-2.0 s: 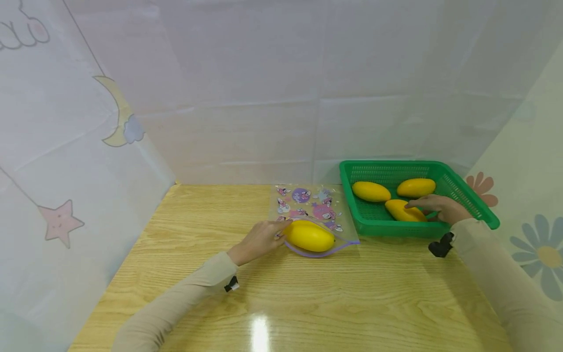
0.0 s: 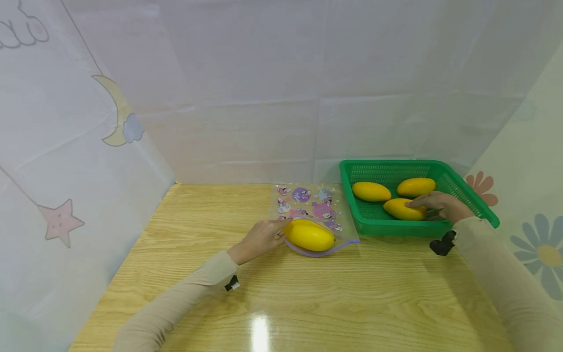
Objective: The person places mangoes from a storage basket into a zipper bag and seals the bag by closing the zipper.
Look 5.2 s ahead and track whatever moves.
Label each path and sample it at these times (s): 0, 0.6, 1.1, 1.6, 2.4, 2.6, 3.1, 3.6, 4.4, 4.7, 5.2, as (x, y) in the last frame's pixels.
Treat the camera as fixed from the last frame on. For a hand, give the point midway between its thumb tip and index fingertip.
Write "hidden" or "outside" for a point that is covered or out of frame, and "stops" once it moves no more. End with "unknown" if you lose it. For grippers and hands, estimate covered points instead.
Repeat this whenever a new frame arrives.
yellow mango: (405, 209) (407, 209) (408, 209) (407, 205) (403, 203) (403, 203) (403, 201) (401, 201) (397, 201) (395, 201) (392, 199)
right hand: (419, 204) (421, 204) (421, 203) (422, 199) (419, 195) (419, 195) (419, 193) (418, 192) (414, 192) (411, 192) (408, 189)

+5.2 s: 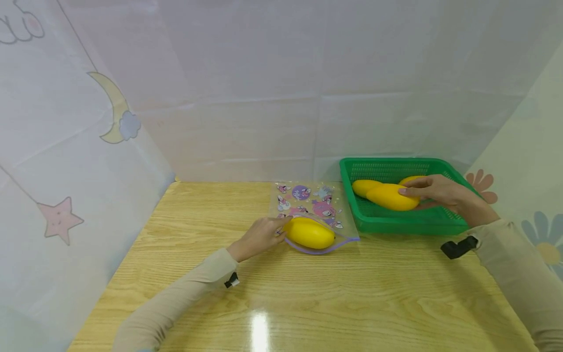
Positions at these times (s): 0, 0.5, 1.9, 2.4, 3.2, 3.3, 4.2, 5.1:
yellow mango: (392, 198) (388, 196) (371, 205) (364, 209) (352, 220) (351, 222) (334, 235) (325, 244)
right hand: (409, 188) (405, 188) (388, 198) (382, 201) (370, 212) (368, 213) (349, 227) (339, 235)

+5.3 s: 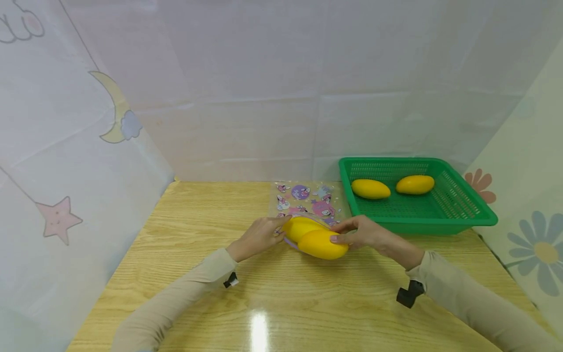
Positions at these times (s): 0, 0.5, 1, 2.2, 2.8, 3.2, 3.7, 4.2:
yellow mango: (323, 244) (321, 245) (317, 243) (314, 237) (313, 238) (311, 236) stops
yellow mango: (307, 230) (307, 230) (307, 226) (308, 221) stops
right hand: (337, 236) (335, 238) (332, 234) (331, 229) (330, 231) (327, 229) (326, 232) (322, 231)

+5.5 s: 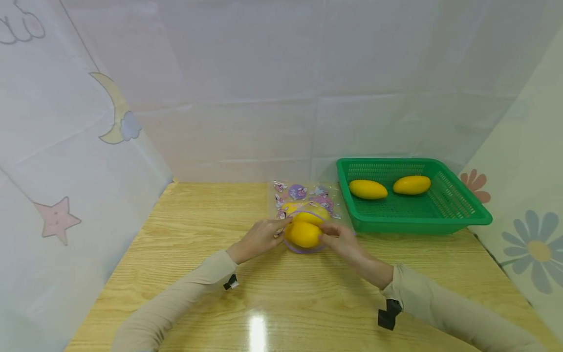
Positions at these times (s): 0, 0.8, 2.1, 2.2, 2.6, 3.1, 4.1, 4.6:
right hand: (324, 233) (321, 239) (323, 234) (324, 233) (326, 230) (331, 228) (346, 214) (351, 205)

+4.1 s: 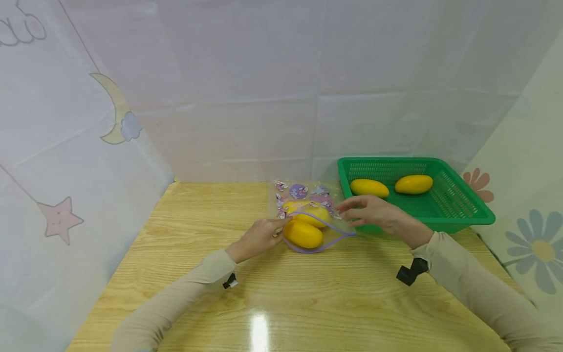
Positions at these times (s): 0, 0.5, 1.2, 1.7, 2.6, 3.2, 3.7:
right hand: (346, 213) (351, 205) (357, 198) (361, 194) (366, 189) (373, 184) (379, 180)

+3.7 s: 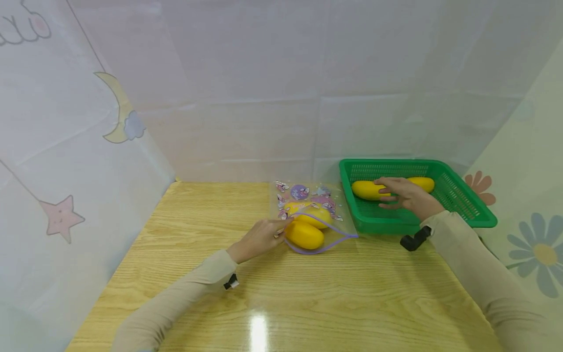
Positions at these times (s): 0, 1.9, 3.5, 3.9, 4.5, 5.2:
right hand: (381, 181) (392, 176) (388, 184) (387, 187) (380, 182) (381, 178)

